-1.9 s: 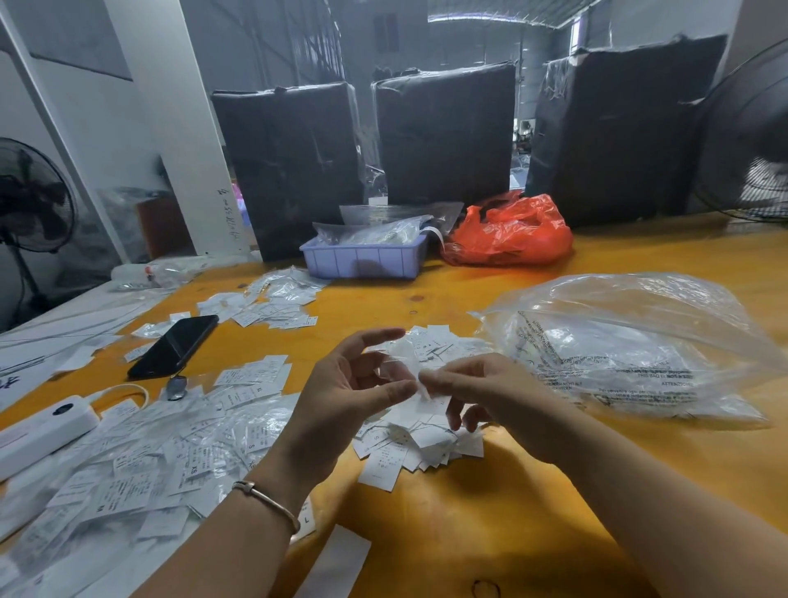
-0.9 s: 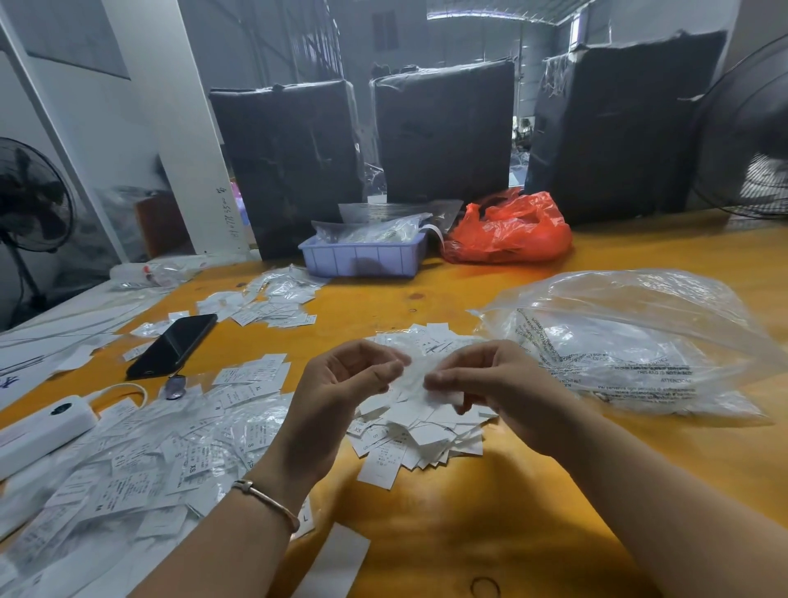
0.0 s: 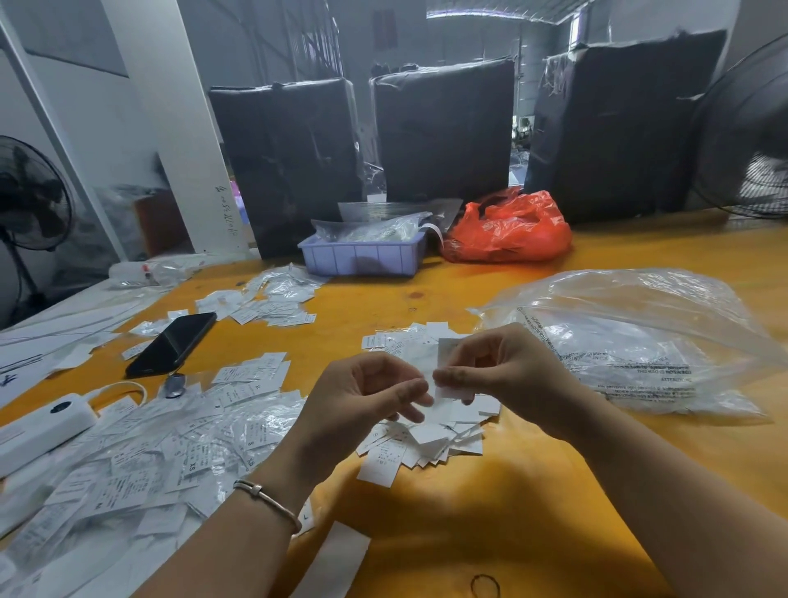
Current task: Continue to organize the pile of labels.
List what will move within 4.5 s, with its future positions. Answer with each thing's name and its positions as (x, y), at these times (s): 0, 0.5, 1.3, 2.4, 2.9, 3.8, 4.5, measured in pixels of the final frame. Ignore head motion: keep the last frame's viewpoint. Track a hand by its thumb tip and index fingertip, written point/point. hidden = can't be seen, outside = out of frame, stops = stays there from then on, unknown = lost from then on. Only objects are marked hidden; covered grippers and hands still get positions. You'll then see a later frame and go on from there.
white printed label: (452, 367) (472, 328) (464, 334) (446, 368) (463, 321) (444, 365) (420, 405)
small clear plastic bag: (421, 395) (418, 385) (415, 377) (422, 415) (425, 399) (423, 410) (418, 409)
left hand: (425, 383)/(422, 384) (421, 382)/(416, 383) (413, 370)/(418, 376) (429, 423)/(424, 422) (424, 394)/(423, 392) stops
right hand: (433, 376)/(440, 385) (462, 347)/(474, 297) (462, 342)/(452, 299) (431, 371)/(434, 376) (457, 337)/(465, 263) (452, 361)/(424, 338) (437, 373)/(421, 373)

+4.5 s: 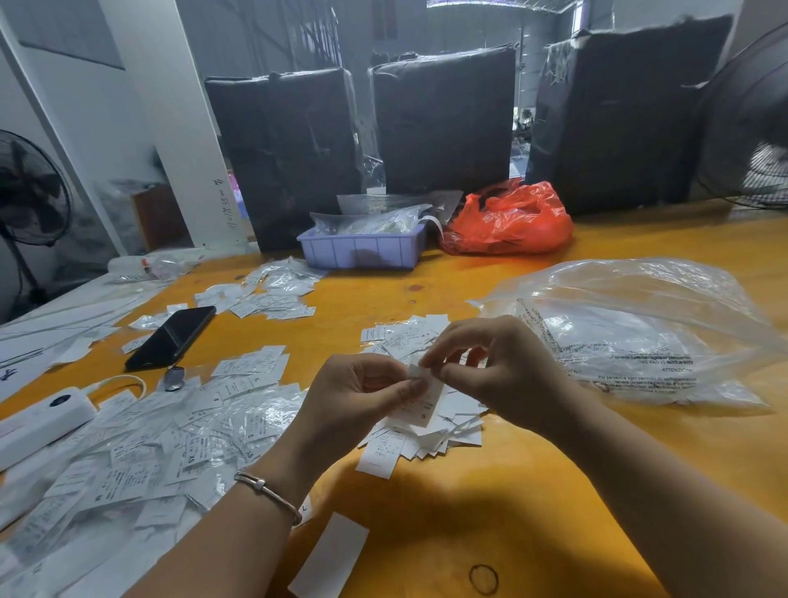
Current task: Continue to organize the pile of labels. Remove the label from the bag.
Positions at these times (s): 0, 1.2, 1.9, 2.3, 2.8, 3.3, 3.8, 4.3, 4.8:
white printed label: (419, 397) (436, 381) (424, 382) (425, 383) (421, 376) (428, 377) (409, 358) (416, 364) (427, 378)
small clear plastic bag: (416, 401) (404, 415) hidden hidden hidden hidden hidden hidden hidden
small clear plastic bag: hidden hidden hidden hidden (522, 322) (454, 359) (446, 355) (413, 321) (433, 370)
left hand: (422, 383)/(426, 382) (434, 381)/(428, 375) (412, 390)/(415, 394) (410, 391)/(415, 395) (418, 382)/(419, 386) (421, 381)/(427, 384) (401, 363)/(408, 364) (414, 369)/(414, 370) (420, 382)/(428, 379)
right hand: (435, 365)/(420, 364) (435, 362)/(435, 365) (566, 340)/(559, 328) (576, 328)/(563, 315) (526, 309)/(526, 308) (448, 365)/(453, 340) (462, 337)/(448, 327) (445, 358)/(440, 345) (450, 360)/(428, 355)

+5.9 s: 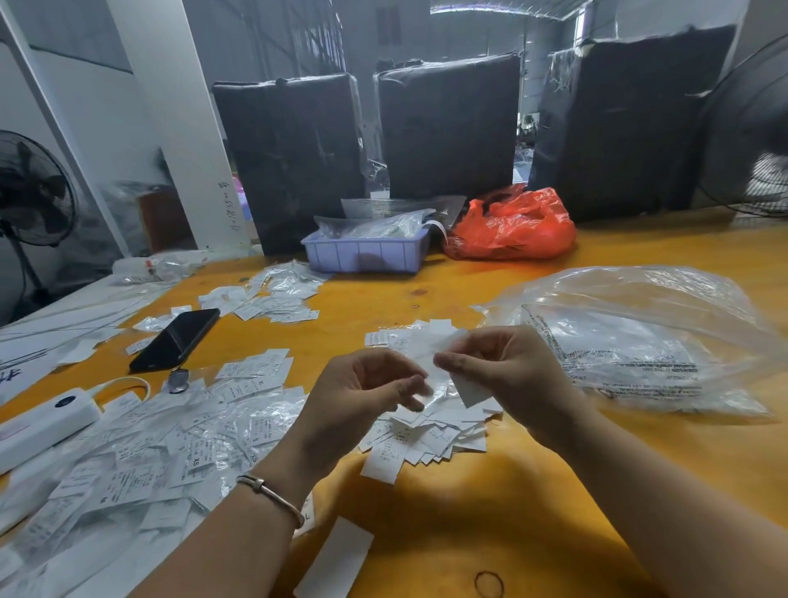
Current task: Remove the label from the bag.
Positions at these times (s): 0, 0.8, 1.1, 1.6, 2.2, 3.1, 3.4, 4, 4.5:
white printed label: (465, 372) (463, 373) (470, 373) (461, 372) (459, 318) (453, 367) (453, 379) (454, 373) (452, 386)
small clear plastic bag: (427, 364) (421, 380) (427, 385) (422, 390) (423, 395) (433, 416) (438, 425) stops
left hand: (425, 378)/(426, 375) (427, 402)/(418, 403) (432, 398)/(427, 397) (422, 380)/(424, 385) (426, 384)/(418, 384) (436, 409)/(436, 413) (443, 414)/(438, 421) (436, 397)/(436, 415) (436, 411)/(439, 419)
right hand: (435, 360)/(439, 367) (430, 365)/(433, 372) (434, 350)/(445, 375) (440, 371)/(434, 369) (464, 327)/(472, 286) (472, 349)/(464, 347) (470, 361)/(460, 361) (475, 359)/(468, 361) (467, 369)/(454, 366)

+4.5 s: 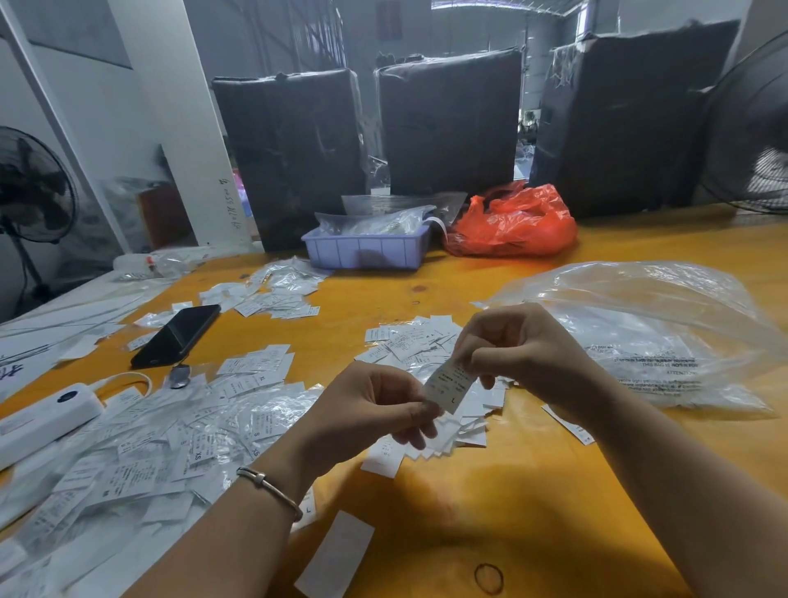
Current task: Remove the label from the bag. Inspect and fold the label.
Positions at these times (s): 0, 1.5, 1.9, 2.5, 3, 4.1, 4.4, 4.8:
white printed label: (452, 381) (446, 375) (430, 386) (343, 375) hidden hidden hidden hidden
small clear plastic bag: (437, 417) (425, 398) (425, 394) (343, 375) hidden hidden hidden hidden
small clear plastic bag: hidden hidden hidden hidden (452, 394) (462, 365) (452, 378) (443, 391)
left hand: (436, 406)/(439, 414) (431, 390)/(432, 389) (431, 392)/(429, 393) (350, 343)/(354, 338) (384, 376)/(381, 355) (415, 406)/(419, 401) (428, 418)/(413, 410) (412, 388)/(423, 380)
right hand: (467, 363)/(455, 361) (468, 355)/(453, 358) (444, 361)/(436, 341) (462, 363)/(452, 347) (425, 414)/(427, 393) (478, 336)/(465, 325) (475, 352)/(452, 346) (421, 378)/(417, 385)

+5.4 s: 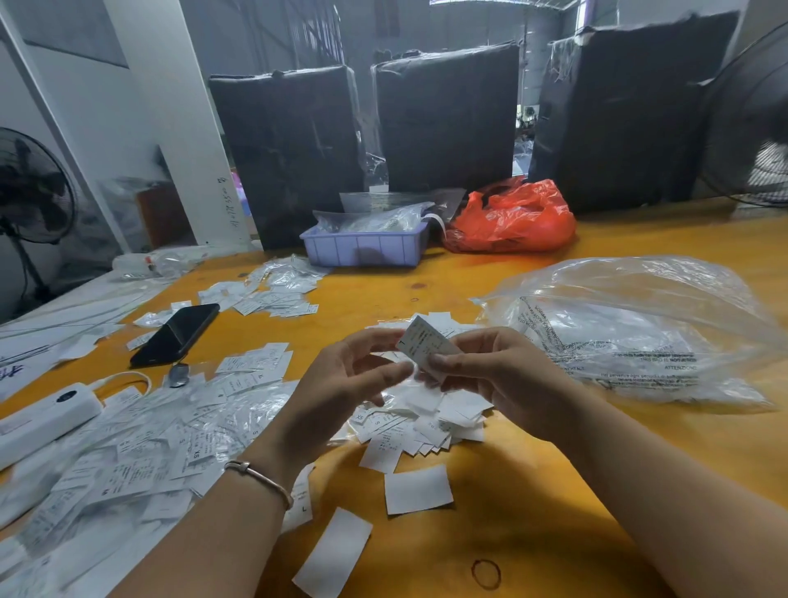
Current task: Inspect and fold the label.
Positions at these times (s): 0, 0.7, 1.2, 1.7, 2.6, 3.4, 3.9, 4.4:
white printed label: (427, 346) (467, 304) (456, 303) (447, 333) (455, 314) (428, 357) (453, 323) (431, 336)
small clear plastic bag: (412, 376) (407, 350) (416, 355) (414, 365) (421, 373) (409, 373) (421, 380) (422, 385)
left hand: (409, 368)/(418, 337) (405, 359)/(414, 358) (414, 370)/(415, 360) (413, 372)/(414, 363) (417, 379)/(420, 368) (399, 365)/(409, 363) (410, 368)/(416, 365) (418, 377)/(421, 366)
right hand: (435, 364)/(417, 365) (464, 322)/(459, 316) (465, 315)/(451, 318) (458, 336)/(459, 350) (463, 319)/(449, 323) (435, 368)/(428, 369) (466, 333)/(448, 334) (447, 334)/(456, 349)

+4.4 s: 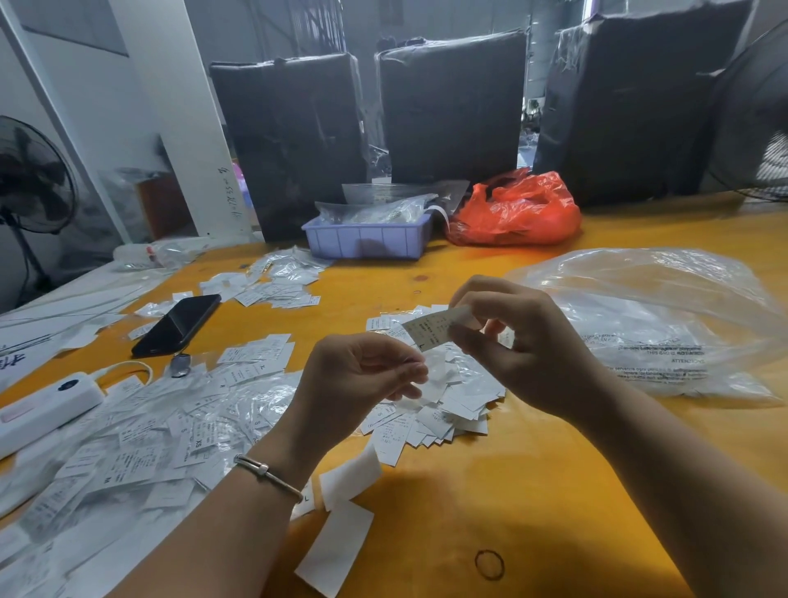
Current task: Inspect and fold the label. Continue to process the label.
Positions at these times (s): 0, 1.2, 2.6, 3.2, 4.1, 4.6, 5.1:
white printed label: (436, 327) (440, 331) (423, 364) (412, 396) (416, 378) hidden hidden
small clear plastic bag: (426, 376) (427, 376) (420, 376) (412, 396) (416, 378) hidden hidden
left hand: (422, 368)/(425, 357) (418, 369)/(422, 360) (425, 373)/(424, 363) (424, 367)/(422, 334) (398, 355)/(406, 351) (301, 348)/(308, 362) (289, 372)/(299, 346)
right hand: (452, 325)/(460, 341) (456, 324)/(465, 344) (441, 349)/(426, 331) (423, 370)/(417, 361) (444, 335)/(441, 310) (443, 384)/(442, 344) (468, 378)/(459, 350)

